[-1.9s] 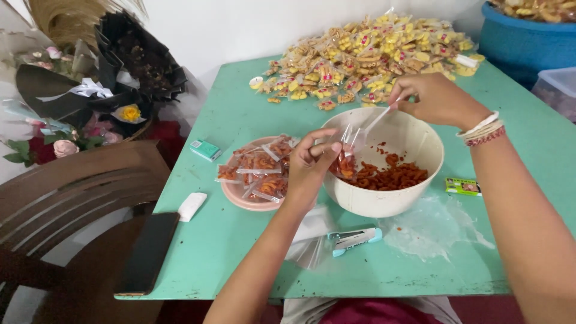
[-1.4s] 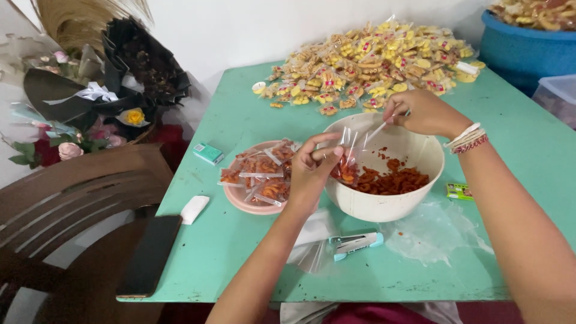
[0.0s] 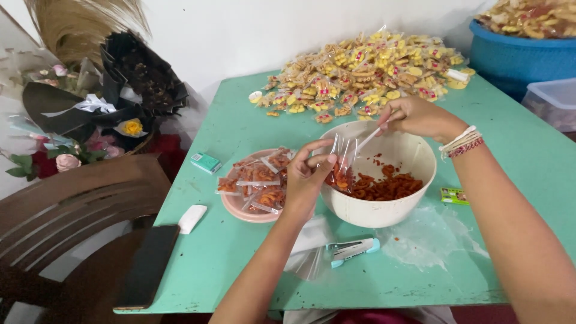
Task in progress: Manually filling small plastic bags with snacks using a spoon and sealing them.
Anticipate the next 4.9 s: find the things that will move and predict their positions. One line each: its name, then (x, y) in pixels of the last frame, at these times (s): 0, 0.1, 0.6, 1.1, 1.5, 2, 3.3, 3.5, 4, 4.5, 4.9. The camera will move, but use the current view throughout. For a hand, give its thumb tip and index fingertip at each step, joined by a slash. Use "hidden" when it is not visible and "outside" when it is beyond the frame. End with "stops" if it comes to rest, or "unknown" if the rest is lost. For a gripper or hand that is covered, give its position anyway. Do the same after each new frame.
white plastic spoon: (366, 141) (368, 140) (381, 137) (379, 146) (379, 135) (389, 95) (389, 105) (396, 86) (380, 128) (367, 145) (370, 143)
right hand: (380, 130)/(374, 125) (385, 127)/(379, 121) (402, 117)/(396, 120) (398, 124)/(394, 128) (402, 113)/(398, 116) (431, 76)/(431, 75) (432, 80)/(436, 78) (443, 59)/(450, 59) (397, 110)/(394, 115) (381, 132)/(375, 131) (385, 130)/(379, 130)

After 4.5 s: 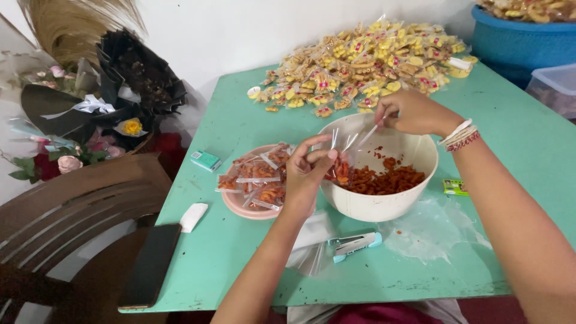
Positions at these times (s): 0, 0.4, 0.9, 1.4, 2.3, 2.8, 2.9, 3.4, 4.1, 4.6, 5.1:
white plastic spoon: (366, 139) (370, 136) (370, 132) (383, 89) (383, 96) (389, 91) (389, 94) (388, 94) (386, 152) (376, 163) (376, 163)
small clear bag of red snacks: (340, 164) (340, 164) (341, 163) (340, 162) (339, 162) (340, 162) (340, 162) (341, 162) (369, 149) (369, 155) (374, 164)
left hand: (335, 151)/(329, 134) (337, 150)/(330, 132) (336, 150)/(330, 133) (337, 155)/(330, 137) (337, 153)/(330, 136) (337, 154)/(330, 136) (337, 153)/(330, 136) (338, 153)/(331, 137) (365, 136)/(364, 128) (364, 144)/(362, 139) (374, 152)/(368, 139)
right hand: (381, 125)/(375, 124) (385, 123)/(378, 123) (388, 118)/(381, 115) (425, 67)/(423, 68) (425, 74)/(424, 74) (431, 65)/(434, 64) (433, 70)/(434, 67) (432, 69)/(433, 68) (411, 132)/(406, 132) (380, 156)/(375, 129) (378, 150)/(376, 144)

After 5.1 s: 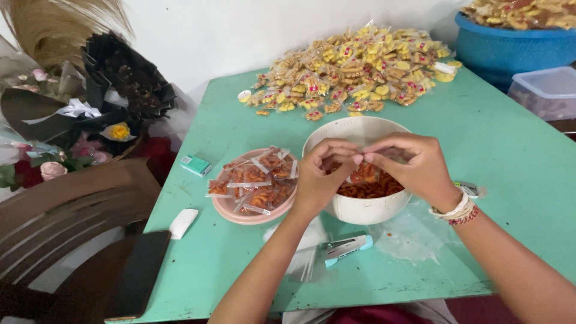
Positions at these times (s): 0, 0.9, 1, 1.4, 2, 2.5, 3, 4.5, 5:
white plastic spoon: (365, 170) (365, 170) (365, 170) (365, 170) (365, 170) (365, 170) (365, 170) (365, 170) (379, 157)
small clear bag of red snacks: (364, 170) (369, 171) (368, 172) (365, 171) (360, 168) (362, 158) (362, 163) (369, 165) (367, 168)
right hand: (367, 156)/(365, 150) (370, 154)/(368, 148) (370, 152)/(368, 146) (363, 165)/(361, 145) (364, 167)/(364, 145) (369, 161)/(371, 142) (368, 162)/(369, 142) (383, 139)/(374, 143) (399, 127)/(395, 122)

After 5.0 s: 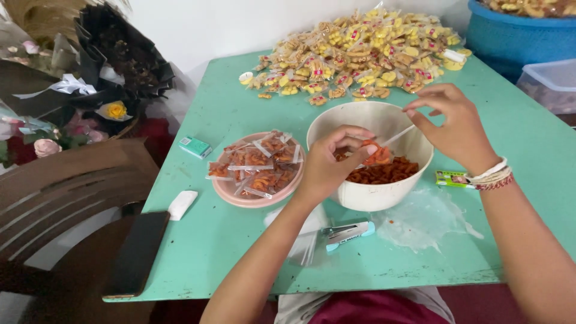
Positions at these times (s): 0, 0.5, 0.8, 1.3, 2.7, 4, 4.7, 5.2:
white plastic spoon: (387, 143) (391, 142) (389, 136) (396, 132) (403, 122) (426, 90) (404, 124) (397, 144)
right hand: (409, 113)/(405, 107) (406, 133)/(405, 137) (408, 129)/(407, 134) (409, 115)/(409, 119) (429, 103)/(424, 104) (478, 76)/(475, 77) (423, 105)/(423, 97) (414, 123)/(412, 121)

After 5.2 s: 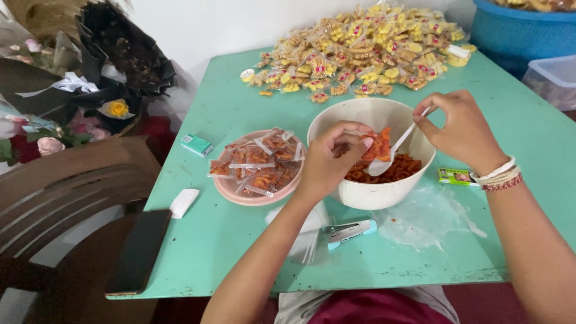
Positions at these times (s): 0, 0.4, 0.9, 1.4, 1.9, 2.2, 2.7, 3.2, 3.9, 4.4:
small clear bag of red snacks: (377, 144) (378, 144) (379, 148) (375, 148) (379, 152) (378, 151) (376, 156) (376, 156) (377, 153) (381, 157)
left hand: (370, 140)/(371, 132) (371, 141)/(372, 132) (375, 144)/(375, 137) (380, 151)/(377, 141) (375, 145)/(379, 143) (372, 144)/(374, 142) (364, 137)/(370, 132) (363, 136)/(371, 128) (364, 134)/(371, 127) (365, 140)/(372, 130)
right hand: (417, 120)/(415, 118) (415, 116)/(415, 112) (391, 135)/(385, 136) (389, 134)/(387, 136) (387, 136)/(384, 138) (387, 136)/(385, 134) (394, 131)/(390, 126) (397, 136)/(387, 129) (390, 134)/(384, 126) (394, 138)/(389, 128)

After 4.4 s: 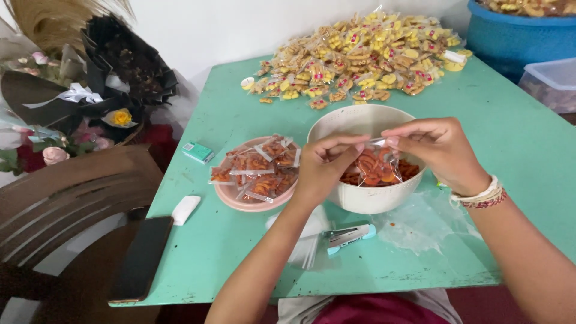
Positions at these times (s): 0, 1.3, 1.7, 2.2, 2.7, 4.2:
small clear bag of red snacks: (377, 163) (366, 164) (354, 160) (338, 148) (326, 141) (348, 152)
light blue stapler: (350, 238) (350, 238) (350, 238) (350, 238) (350, 238) (400, 148)
left hand: (361, 146)/(367, 137) (364, 149)/(365, 148) (362, 147)/(352, 131) (365, 146)/(359, 125) (352, 136)/(343, 123) (374, 156)/(366, 131)
right hand: (389, 144)/(384, 134) (382, 152)/(381, 145) (373, 156)/(372, 137) (367, 158)/(372, 130) (333, 226)/(331, 211) (385, 147)/(377, 130)

